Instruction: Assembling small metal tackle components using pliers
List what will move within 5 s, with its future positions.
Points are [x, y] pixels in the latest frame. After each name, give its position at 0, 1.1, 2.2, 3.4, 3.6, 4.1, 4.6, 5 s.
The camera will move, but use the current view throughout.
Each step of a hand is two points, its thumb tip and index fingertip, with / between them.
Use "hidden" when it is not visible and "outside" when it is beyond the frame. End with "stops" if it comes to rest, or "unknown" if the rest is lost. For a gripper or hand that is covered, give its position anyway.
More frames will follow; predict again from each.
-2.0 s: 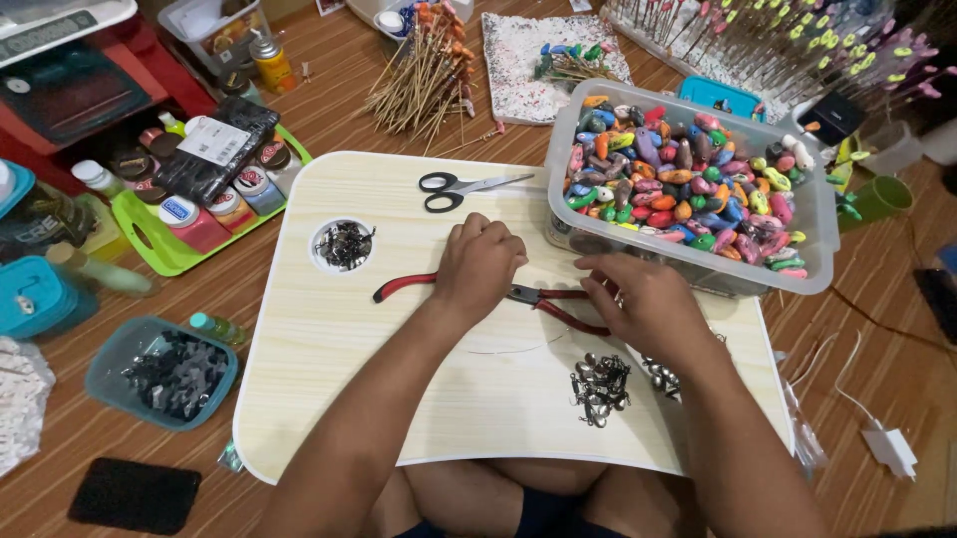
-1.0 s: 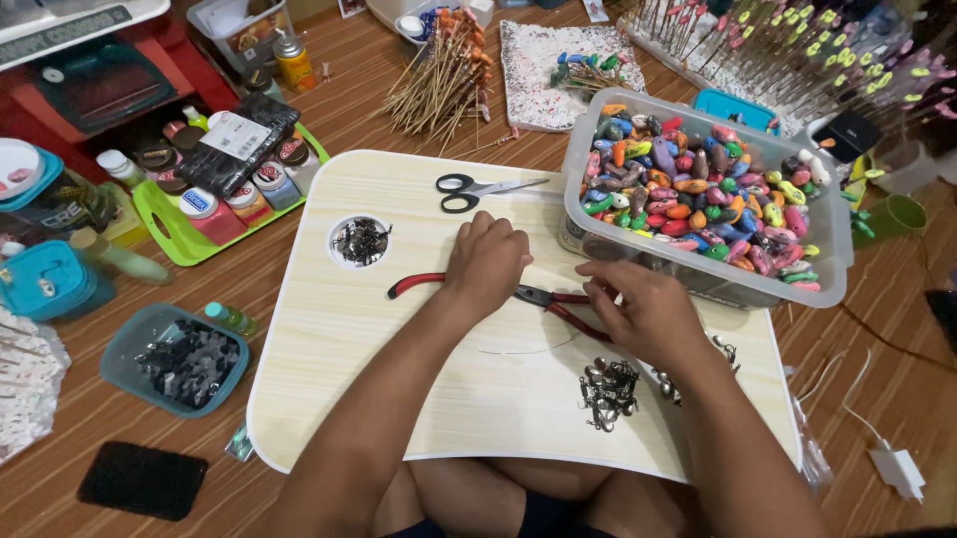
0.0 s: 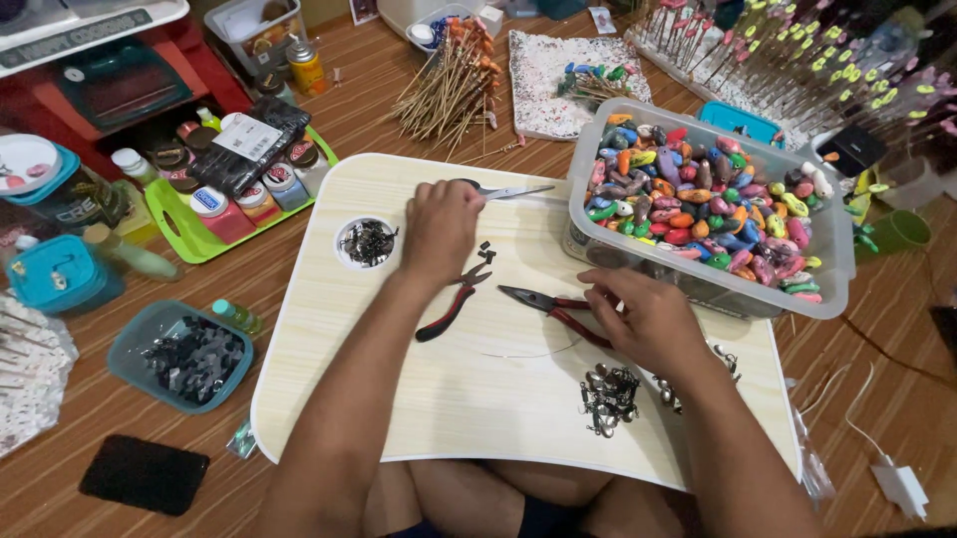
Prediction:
black-handled scissors: [493, 194] [498, 189] [482, 199] [473, 200] stops
metal hook with silver blade: hidden hidden [642, 315] [593, 286] [569, 283] [558, 280] [401, 185] [390, 188]
left hand: [482, 202]/[471, 206] [455, 179]/[457, 177] [461, 229]/[461, 219] [530, 295]/[541, 262] [558, 307]/[566, 263] [553, 296]/[552, 278] [398, 199]/[396, 186] [374, 191]/[371, 181]
right hand: [594, 300]/[583, 281] [592, 300]/[579, 279] [669, 318]/[657, 305] [611, 295]/[604, 284] [584, 293]/[579, 286] [572, 291]/[567, 281] [569, 290]/[564, 282] [583, 283]/[573, 276]

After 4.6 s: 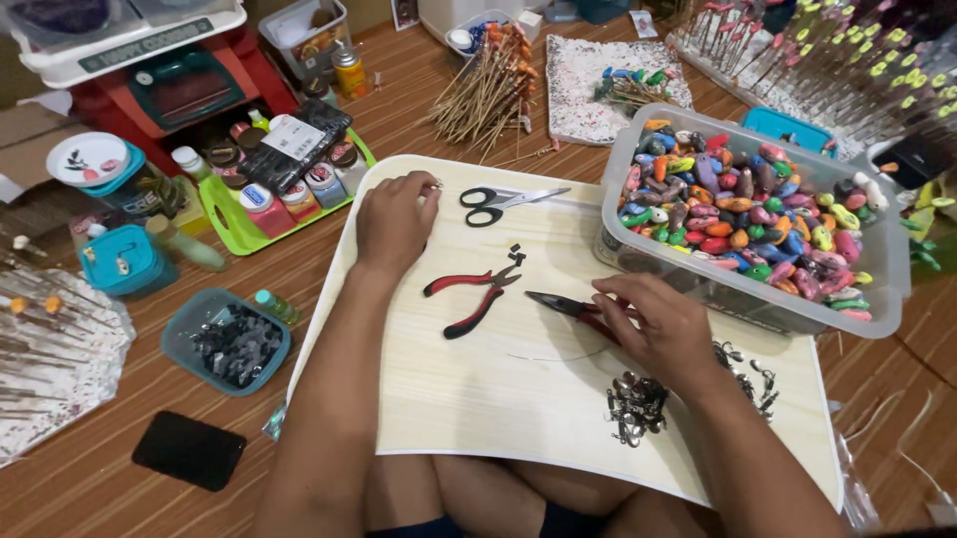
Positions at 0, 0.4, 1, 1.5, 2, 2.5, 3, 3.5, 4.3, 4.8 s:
large bunch of metal hooks with blades: [743, 377] [743, 377] [743, 377] [789, 390] [776, 385] [761, 389] [737, 369] [691, 340] [583, 288] [560, 277]
metal hook with silver blade: [438, 185] [424, 188] [403, 191] stops
left hand: [436, 199]/[434, 186] [412, 191]/[409, 181] [588, 335]/[595, 320] [599, 350]/[603, 329] [658, 375]/[671, 349] [680, 400]/[717, 324] [640, 368]/[663, 312] [594, 339]/[616, 305] [538, 292]/[549, 264] [517, 271]/[528, 243]
right hand: [603, 295]/[599, 286] [618, 289]/[609, 281] [718, 364]/[710, 353] [748, 354]/[740, 331] [776, 420]/[791, 367] [741, 435]/[781, 367] [715, 410]/[745, 347] [686, 378]/[699, 320] [594, 324]/[589, 278] [596, 279]/[581, 263]

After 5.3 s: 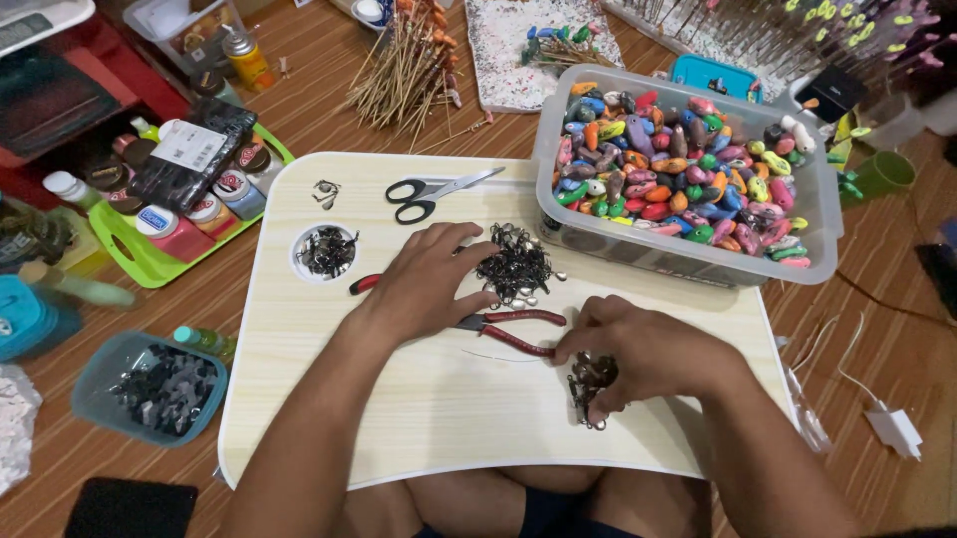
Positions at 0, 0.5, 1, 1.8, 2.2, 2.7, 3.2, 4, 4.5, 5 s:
red and black curved-handle pliers: [365, 284] [365, 284] [365, 284] [365, 284] [365, 284] [441, 282] [428, 337] [435, 358] stops
red long-nose pliers: [498, 326] [498, 326] [498, 326] [498, 326] [498, 326] [498, 326] [495, 338] [528, 367] stops
small bunch of metal hooks with blades: [592, 386] [616, 363] [638, 346] [632, 354] stops
metal hook with silver blade: hidden hidden hidden hidden hidden hidden hidden [473, 265] [465, 233] [427, 247]
left hand: [487, 301]/[490, 251] [483, 283]/[484, 244] [474, 278]/[477, 242] [450, 261]/[451, 247] [465, 277]/[468, 264] [441, 296]/[430, 279] [452, 338]/[447, 317] [460, 267]/[463, 266] [453, 227]/[455, 234] [414, 239]/[402, 245]
right hand: [591, 424]/[560, 365] [604, 374]/[597, 352] [633, 372]/[617, 332] [589, 236]/[601, 222] [575, 276]/[556, 308] [567, 289]/[571, 330] [528, 359]/[532, 340] [536, 308]/[530, 286] [573, 275]/[562, 310] [570, 288]/[575, 329]

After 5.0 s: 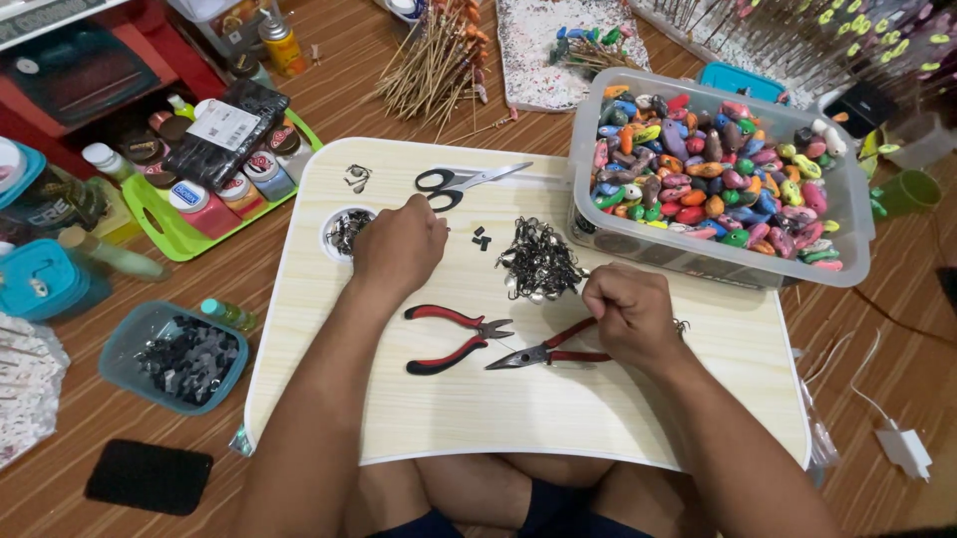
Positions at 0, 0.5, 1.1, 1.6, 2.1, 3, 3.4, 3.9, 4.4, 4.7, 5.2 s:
large bunch of metal hooks with blades: [540, 260] [540, 260] [540, 260] [540, 260] [540, 260] [535, 261] [522, 274] [526, 272] [534, 275] [539, 272] [544, 269]
few small black sleeves: [481, 238] [482, 237] hidden hidden hidden [363, 178] stops
metal hook with silver blade: [457, 233] [426, 244] stops
left hand: [441, 226]/[428, 231] [491, 251]/[497, 239] [484, 248]/[481, 245] [351, 171]/[351, 169] [359, 175]/[365, 166] [498, 296]/[488, 302] [501, 275]/[506, 279] [524, 270]/[528, 264] [530, 280]/[536, 268] [538, 292]/[546, 280] [540, 289]/[534, 275]
right hand: [596, 280]/[600, 320] [590, 280]/[599, 318] [587, 279]/[581, 310] [586, 278]/[580, 308] [588, 282]/[580, 307] [559, 298]/[544, 285] [534, 298]/[527, 273] [542, 284]/[539, 271] [560, 274]/[551, 256] [562, 272]/[553, 254] [574, 269]/[583, 265]

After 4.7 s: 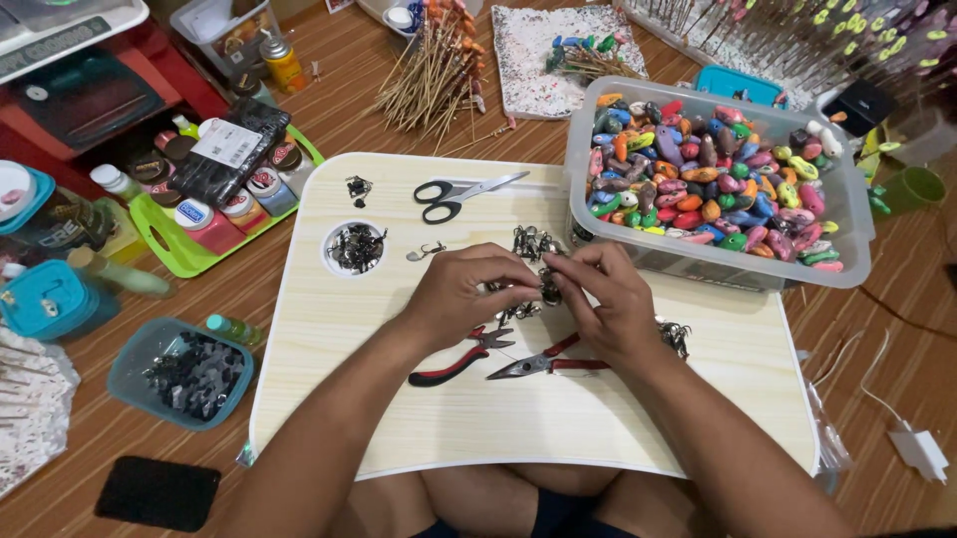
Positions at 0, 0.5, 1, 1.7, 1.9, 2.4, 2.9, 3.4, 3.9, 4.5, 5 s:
metal hook with silver blade: hidden hidden hidden hidden hidden hidden [534, 271] [521, 256] [521, 256] [434, 212] [415, 227]
left hand: [530, 295]/[538, 283] [532, 292]/[526, 279] [533, 295]/[532, 284] [536, 302]/[534, 291] [530, 297]/[522, 292] [531, 294]/[524, 284] [528, 283]/[515, 257] [514, 248]/[514, 247] [513, 252]/[511, 250] [434, 218]/[427, 205] [431, 239]/[434, 226]
right hand: [554, 275]/[545, 258] [566, 272]/[574, 268] [569, 271]/[585, 286] [566, 277]/[580, 286] [569, 276]/[586, 280] [566, 277]/[583, 281] [573, 268]/[571, 254] [567, 273]/[563, 257] [562, 281]/[555, 264] [545, 286]/[537, 259] [543, 286]/[536, 267]

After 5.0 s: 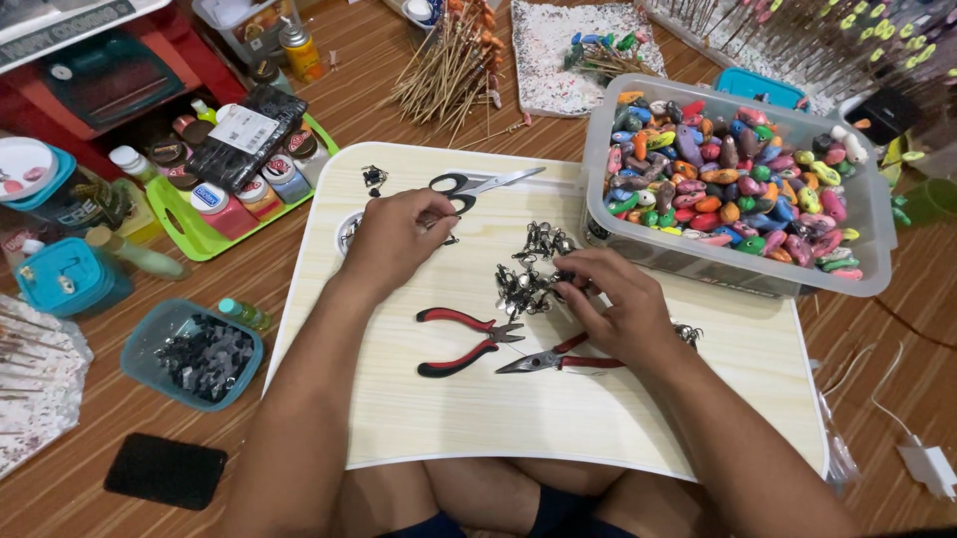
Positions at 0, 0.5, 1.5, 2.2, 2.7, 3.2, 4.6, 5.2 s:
large bunch of metal hooks with blades: [535, 273] [538, 275] [555, 278] [550, 273] [542, 279] stops
metal hook with silver blade: [434, 218] [437, 243] [443, 228] [443, 228] [443, 228] [443, 228] [443, 228] hidden
metal hook with silver blade: hidden hidden hidden hidden [543, 269] [542, 268] [537, 242] [462, 217]
left hand: [448, 231]/[451, 218] [441, 255]/[447, 235] [503, 296]/[509, 278] [512, 284]/[518, 269] [537, 282]/[538, 267] [539, 260]/[530, 267] [533, 247]/[542, 240] [461, 215]/[459, 208]
right hand: [560, 282]/[553, 262] [575, 310]/[563, 274] [643, 300]/[632, 282] [594, 290]/[583, 263] [545, 298]/[538, 259] [555, 285]/[542, 260] [556, 279]/[560, 278] [563, 277]/[565, 270]

